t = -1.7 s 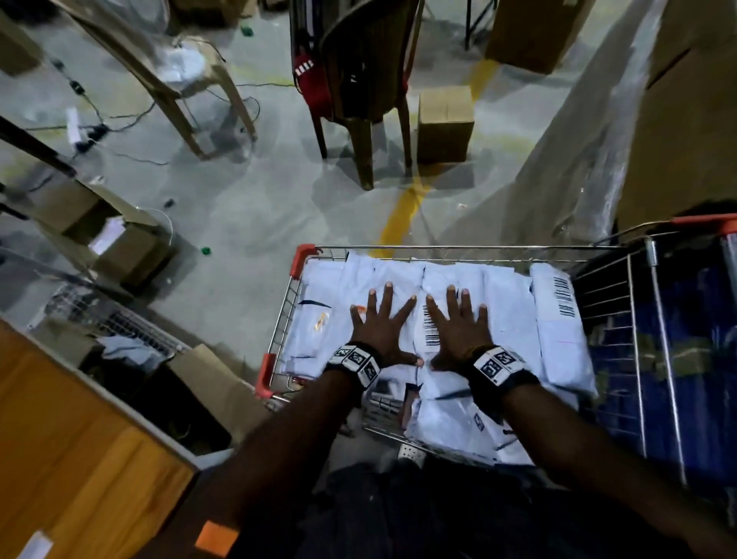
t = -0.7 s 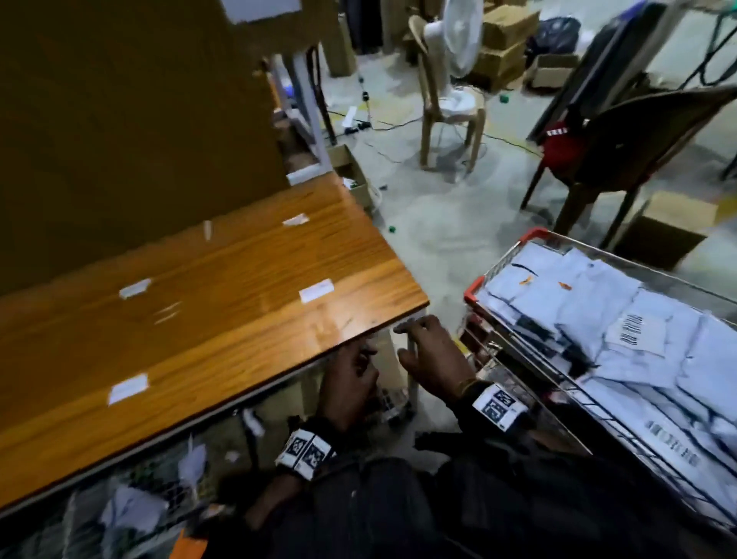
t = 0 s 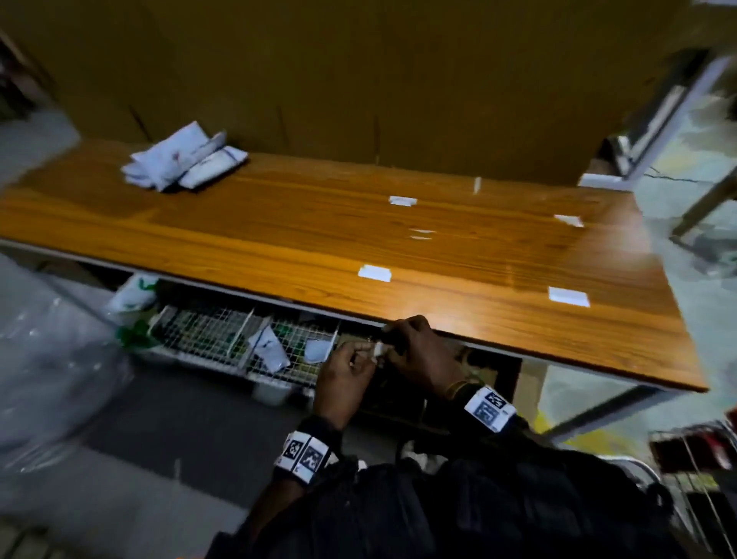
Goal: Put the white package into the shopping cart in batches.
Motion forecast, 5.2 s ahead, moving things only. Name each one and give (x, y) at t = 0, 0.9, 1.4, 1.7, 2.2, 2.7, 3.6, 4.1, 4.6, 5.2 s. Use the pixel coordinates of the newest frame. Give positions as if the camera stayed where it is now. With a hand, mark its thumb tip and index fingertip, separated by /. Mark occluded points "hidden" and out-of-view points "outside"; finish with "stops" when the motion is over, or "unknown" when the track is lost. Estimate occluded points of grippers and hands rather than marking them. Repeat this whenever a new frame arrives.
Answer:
white package with black stripe: (213, 167) (213, 167) (213, 167) (213, 167) (209, 167) (223, 176) (257, 206) (272, 248) (339, 321) (466, 396)
plain white package: (203, 153) (203, 153) (203, 153) (203, 153) (183, 148) (173, 178) (205, 196) (239, 233) (315, 292) (446, 348)
left hand: (368, 360)/(371, 348) (264, 261)/(260, 255) (226, 213)/(213, 198) (195, 179)/(181, 158) (161, 170)/(161, 148) (159, 185)/(149, 167) (205, 204)/(205, 185) (233, 247)/(235, 227) (296, 313)/(314, 288) (429, 367)/(453, 343)
right hand: (384, 350)/(384, 327) (273, 249)/(269, 237) (251, 222)/(250, 208) (213, 191)/(217, 177) (188, 174)/(191, 165) (204, 178)/(213, 164) (231, 222)/(250, 199) (244, 259)/(269, 237) (302, 332)/(342, 310) (429, 395)/(482, 389)

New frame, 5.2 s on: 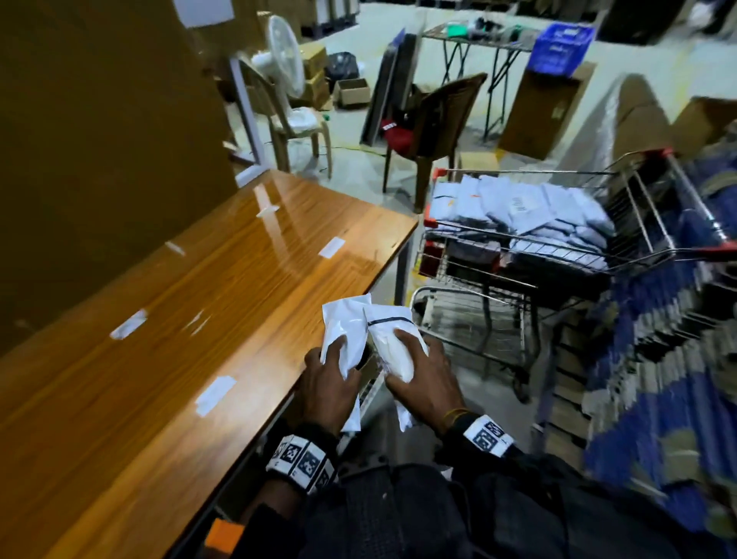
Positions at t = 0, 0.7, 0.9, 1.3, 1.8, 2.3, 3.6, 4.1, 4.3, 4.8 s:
white package with black stripe: (395, 347) (453, 265) (473, 254) (533, 228) (566, 230) (589, 241) hidden hidden hidden hidden
plain white package: (344, 347) (403, 252) (423, 242) (476, 223) (530, 205) (583, 210) (572, 233) stops
left hand: (360, 367)/(345, 337) (409, 267)/(403, 250) (424, 256)/(420, 237) (474, 239)/(469, 219) (525, 218)/(521, 202) (570, 220)/(572, 211) (574, 239)/(558, 236) (542, 242)/(531, 228) (515, 251)/(503, 239) (396, 313)/(383, 303)
right hand: (390, 374)/(399, 329) (443, 283)/(466, 252) (462, 267)/(486, 245) (530, 232)/(540, 213) (578, 240)/(560, 225) (599, 232)/(601, 232) (579, 240)/(582, 237) (549, 233)/(547, 226) (526, 239)/(518, 235) (415, 298)/(401, 289)

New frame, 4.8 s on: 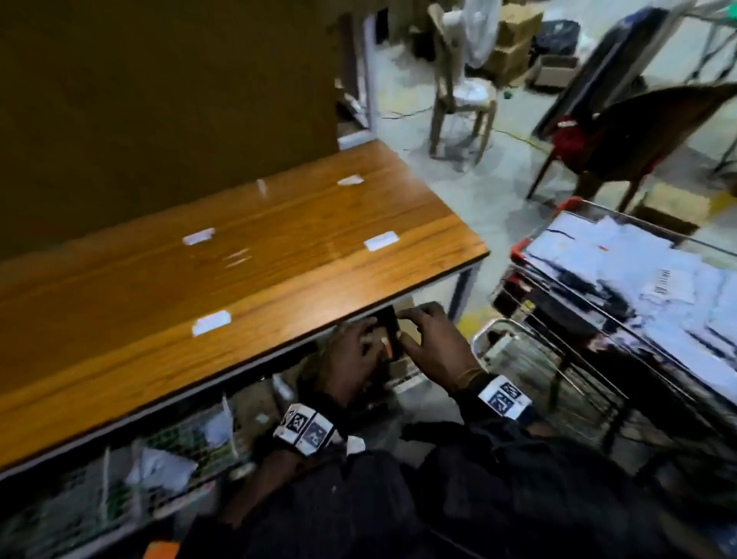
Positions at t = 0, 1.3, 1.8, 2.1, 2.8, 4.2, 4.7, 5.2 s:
white package with orange logo: hidden outside outside outside outside (51, 335) (225, 344) (380, 354)
white package with black stripe: hidden outside outside outside outside outside (179, 340) (332, 323)
left hand: (377, 341)/(374, 323) outside outside outside outside outside (182, 358)/(187, 326) (334, 341)/(343, 312)
right hand: (398, 337)/(394, 320) outside outside outside outside (38, 365)/(66, 324) (207, 374)/(247, 339) (363, 376)/(403, 355)

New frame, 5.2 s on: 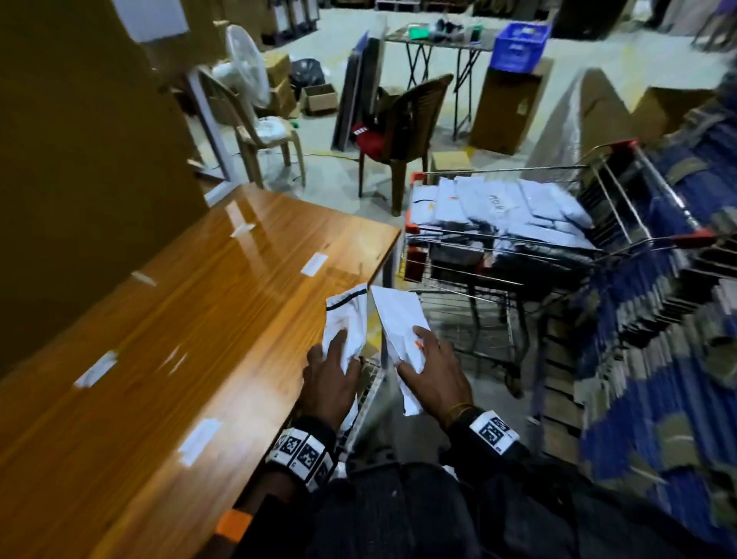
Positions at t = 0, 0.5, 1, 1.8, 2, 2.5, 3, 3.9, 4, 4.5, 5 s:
white package with orange logo: (403, 335) (468, 275) (521, 237) (558, 214) (557, 204) (544, 195) (540, 199) (545, 203) stops
white package with black stripe: (346, 339) (418, 270) (466, 237) (512, 202) (515, 189) (508, 186) (505, 195) (508, 202) stops
left hand: (356, 353)/(345, 327) (427, 284)/(419, 262) (477, 243)/(465, 226) (524, 208)/(512, 195) (524, 195)/(514, 184) (528, 201)/(515, 183) (514, 218)/(518, 190) (510, 246)/(492, 236) (499, 260)/(484, 244) (444, 291)/(423, 281) (303, 515)/(276, 504)
right hand: (401, 362)/(417, 327) (464, 289)/(480, 264) (519, 248)/(533, 231) (555, 222)/(567, 211) (555, 209)/(567, 199) (535, 204)/(547, 188) (531, 216)/(530, 189) (520, 235)/(512, 220) (513, 243)/(504, 227) (447, 280)/(434, 269) (304, 480)/(282, 461)

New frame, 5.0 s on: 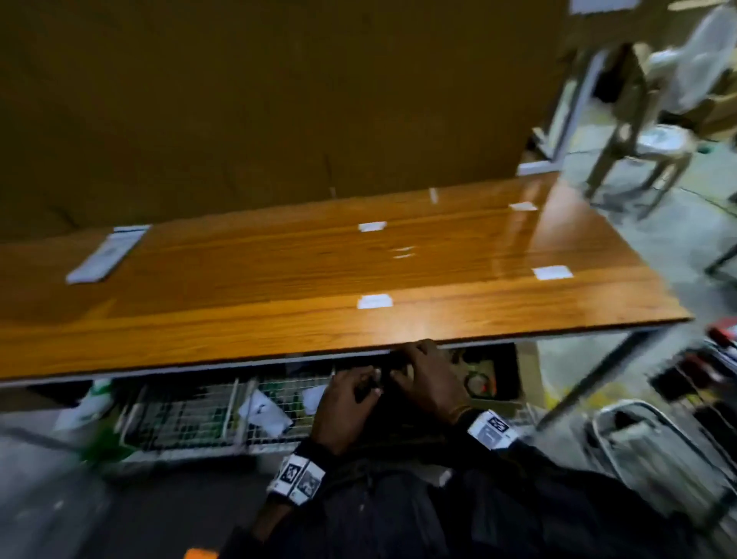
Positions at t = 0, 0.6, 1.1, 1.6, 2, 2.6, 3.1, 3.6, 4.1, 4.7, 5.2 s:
white package with QR code: (108, 255) (108, 255) (108, 255) (108, 255) (106, 252) (187, 251) (324, 294) (507, 422) (604, 421) (722, 358) outside
left hand: (372, 390)/(368, 368) (205, 383)/(203, 368) (143, 331)/(139, 320) (133, 291)/(118, 276) (117, 262)/(100, 241) (170, 262)/(177, 251) (304, 305)/(320, 294) (455, 464)/(493, 431) (566, 420)/(602, 405) (683, 354)/(710, 338) outside
right hand: (389, 373)/(390, 352) (214, 372)/(212, 354) (156, 317)/(152, 303) (147, 292)/(147, 277) (132, 278)/(135, 260) (164, 266)/(192, 255) (305, 314)/(321, 297) (471, 441)/(465, 438) (594, 446)/(643, 449) (702, 386)/outside outside

